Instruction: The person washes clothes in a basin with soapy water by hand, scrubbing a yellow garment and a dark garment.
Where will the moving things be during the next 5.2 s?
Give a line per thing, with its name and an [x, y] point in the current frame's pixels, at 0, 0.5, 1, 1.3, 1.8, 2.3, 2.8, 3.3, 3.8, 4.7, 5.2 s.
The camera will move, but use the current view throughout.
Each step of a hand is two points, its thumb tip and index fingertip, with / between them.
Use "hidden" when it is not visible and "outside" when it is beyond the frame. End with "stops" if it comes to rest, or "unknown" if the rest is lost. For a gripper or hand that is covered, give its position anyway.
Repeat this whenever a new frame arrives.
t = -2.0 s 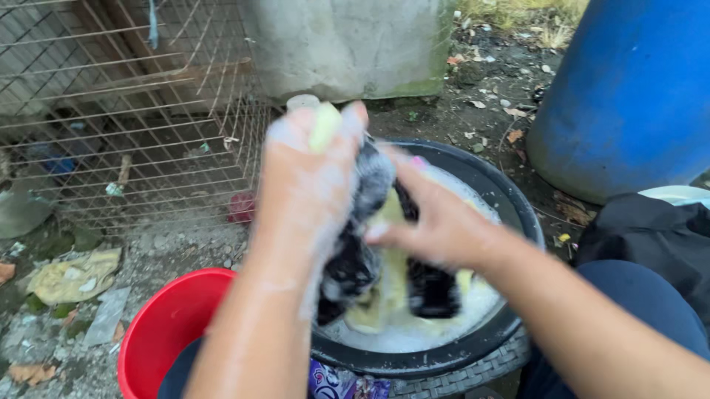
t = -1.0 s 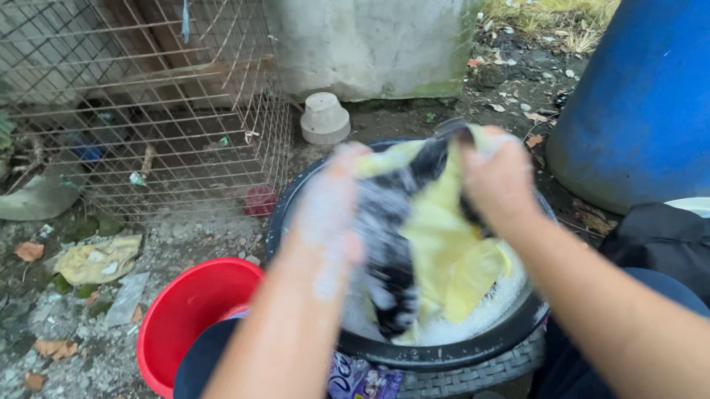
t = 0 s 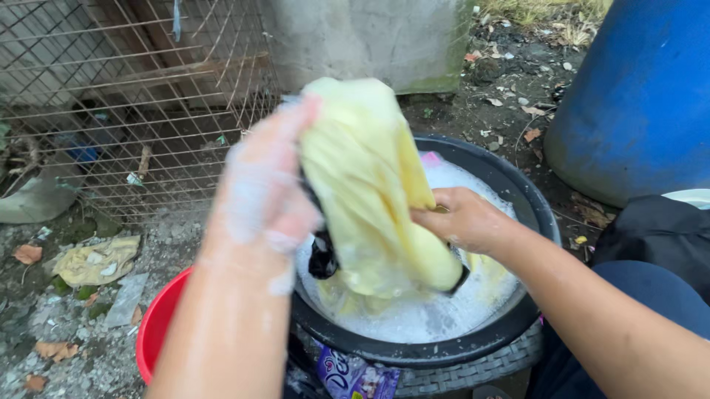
yellow garment with black trim: [366, 199] [416, 208] [362, 219] [388, 232] [421, 243] [400, 264] [359, 203] [428, 237] [430, 228] [373, 203] [424, 266]
left hand: [315, 108]/[337, 108] [408, 198]/[345, 111] [327, 101]/[342, 112] [343, 167]/[364, 164] [355, 173]/[379, 173] [376, 173]/[403, 181] [331, 95]/[362, 82] [364, 160]/[394, 164] [345, 135]/[371, 162] [296, 87]/[318, 86] [406, 172]/[417, 177]
right hand: [416, 212]/[407, 213] [462, 99]/[450, 111] [391, 240]/[386, 217] [380, 189]/[380, 159] [322, 240]/[338, 242] [372, 157]/[384, 163] [384, 218]/[387, 208] [360, 251]/[361, 222] [441, 148]/[454, 146] [416, 226]/[410, 179] [373, 152]/[378, 176]

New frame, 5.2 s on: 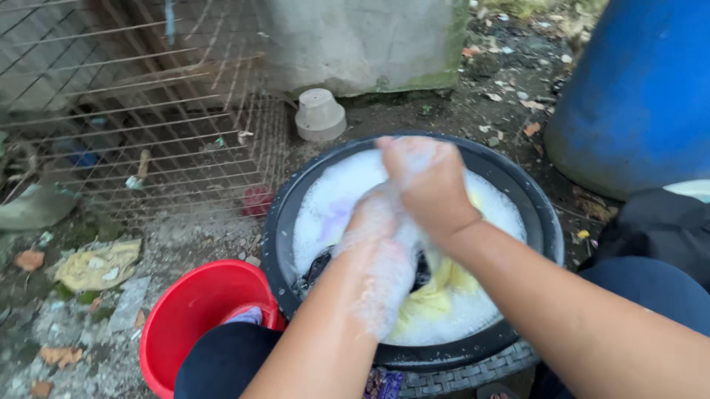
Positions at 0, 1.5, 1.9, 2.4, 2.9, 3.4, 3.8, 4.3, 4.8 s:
yellow garment with black trim: [427, 266] [418, 227] [409, 256] [424, 230] [407, 217] [429, 265] [427, 216] [416, 213] [437, 172]
left hand: [408, 170]/[419, 175] [351, 175]/[392, 176] [394, 168]/[421, 172] [428, 187]/[378, 110] [263, 154]/[306, 143] [408, 169]/[438, 174] [363, 137]/[360, 126] [366, 122]/[400, 104] [326, 165]/[355, 152]
right hand: [374, 151]/[379, 175] [335, 242]/[341, 232] [367, 207]/[367, 204] [451, 117]/[449, 131] [469, 146]/[451, 140] [412, 166]/[416, 161] [500, 130]/[510, 145] [406, 161]/[408, 111] outside/[527, 17]

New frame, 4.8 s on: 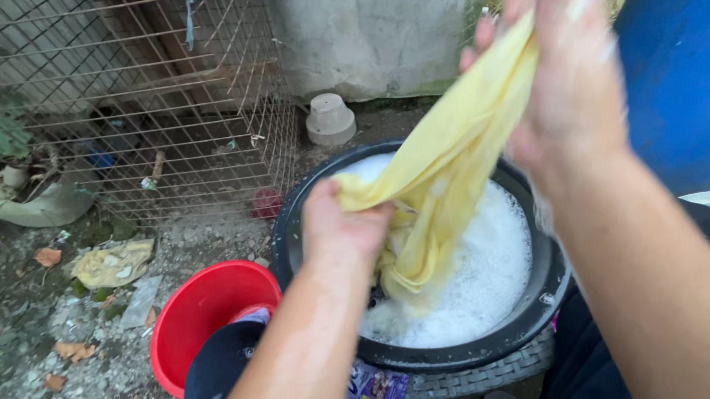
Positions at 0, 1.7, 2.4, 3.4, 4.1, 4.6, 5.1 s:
yellow garment with black trim: [438, 177] [390, 195] [416, 267] [399, 261] [411, 250] [432, 200] [392, 217]
left hand: [330, 169]/[358, 157] [197, 98]/[252, 102] [390, 210]/[416, 209] [389, 242]/[379, 227] [381, 136]/[399, 143] [295, 64]/[324, 69] [310, 149]/[300, 151]
right hand: outside/[525, 28] [536, 91]/[521, 89] [374, 207]/[374, 199] [418, 175]/[410, 139] [397, 194]/[417, 150] [466, 118]/[494, 97] [430, 126]/[441, 83]

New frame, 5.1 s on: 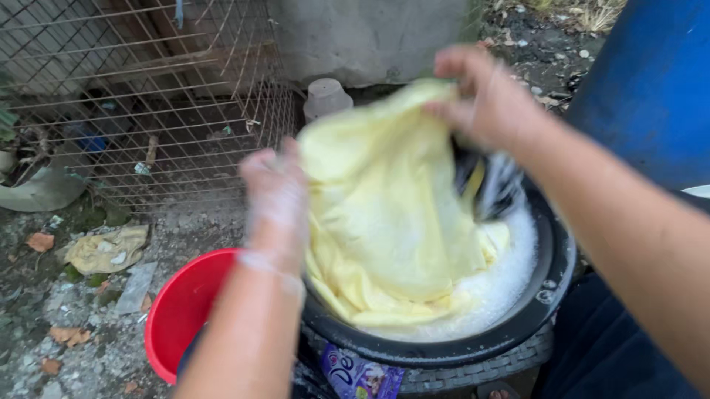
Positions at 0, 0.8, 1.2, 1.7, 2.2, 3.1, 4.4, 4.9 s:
yellow garment with black trim: [390, 211] [375, 220] [395, 250] [413, 248] [399, 225] [400, 234] [386, 217] [386, 217]
left hand: [302, 140]/[291, 141] [275, 135]/[305, 123] [372, 185]/[399, 161] [399, 185]/[431, 186] [292, 136]/[328, 148] [401, 225]/[349, 201] [415, 249]/[422, 236] [469, 298]/[500, 252]
right hand: [431, 113]/[443, 66] [425, 190]/[438, 164] [355, 228]/[362, 188] [390, 182]/[388, 175] [464, 156]/[472, 148] [388, 210]/[391, 159] [391, 258]/[376, 240] [397, 270]/[357, 244]

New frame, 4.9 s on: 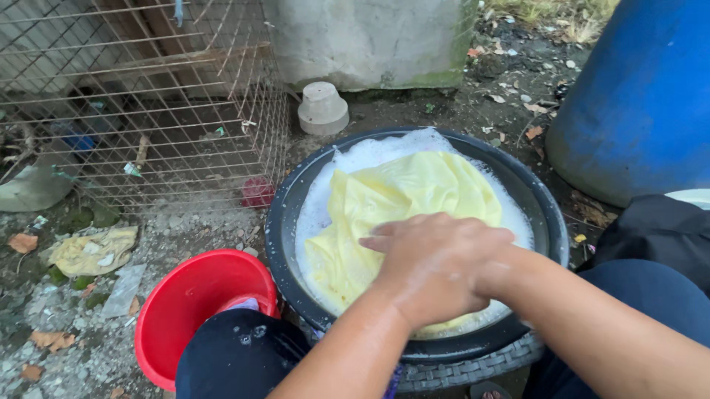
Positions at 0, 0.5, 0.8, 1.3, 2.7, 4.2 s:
yellow garment with black trim: [399, 216] [411, 232] [423, 221] [430, 210] [414, 248] [416, 251]
left hand: [481, 293]/[512, 249] [375, 226]/[364, 217] [304, 176]/[314, 179] [420, 196]/[374, 177] [405, 203]/[429, 198] [402, 198]/[431, 193]
right hand: [408, 266]/[369, 241] [462, 223]/[481, 205] [520, 109]/[504, 119] [484, 124]/[478, 127] [386, 205]/[389, 210] [393, 198]/[393, 204]

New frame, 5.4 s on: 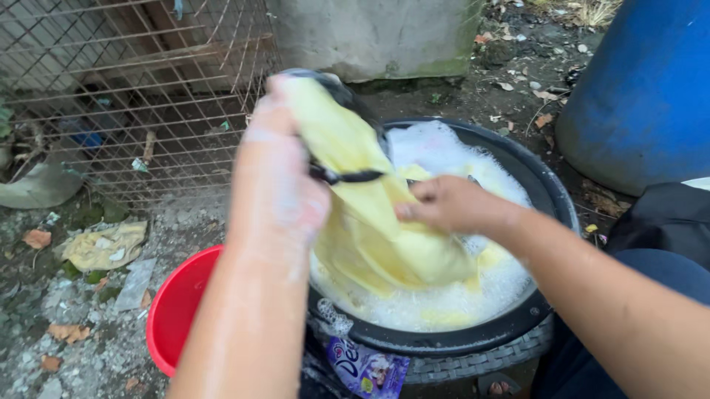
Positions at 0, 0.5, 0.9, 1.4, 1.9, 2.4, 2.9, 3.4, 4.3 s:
yellow garment with black trim: [372, 205] [426, 234] [405, 254] [438, 244] [399, 220] [390, 237] [417, 211] [369, 201] [382, 186]
left hand: [294, 88]/[319, 91] [370, 172]/[405, 172] [370, 183]/[390, 181] [445, 204]/[405, 172] [348, 144]/[375, 153] [421, 180]/[438, 178] [406, 153]/[385, 163] [324, 124]/[339, 137] [305, 46]/[346, 68]
right hand: [404, 199]/[409, 202] [345, 213]/[346, 219] [394, 182]/[391, 190] [466, 83]/[470, 134] [433, 201]/[429, 186] [395, 178]/[397, 182] [402, 90]/[402, 93] [411, 198]/[409, 206] [438, 230]/[446, 205]

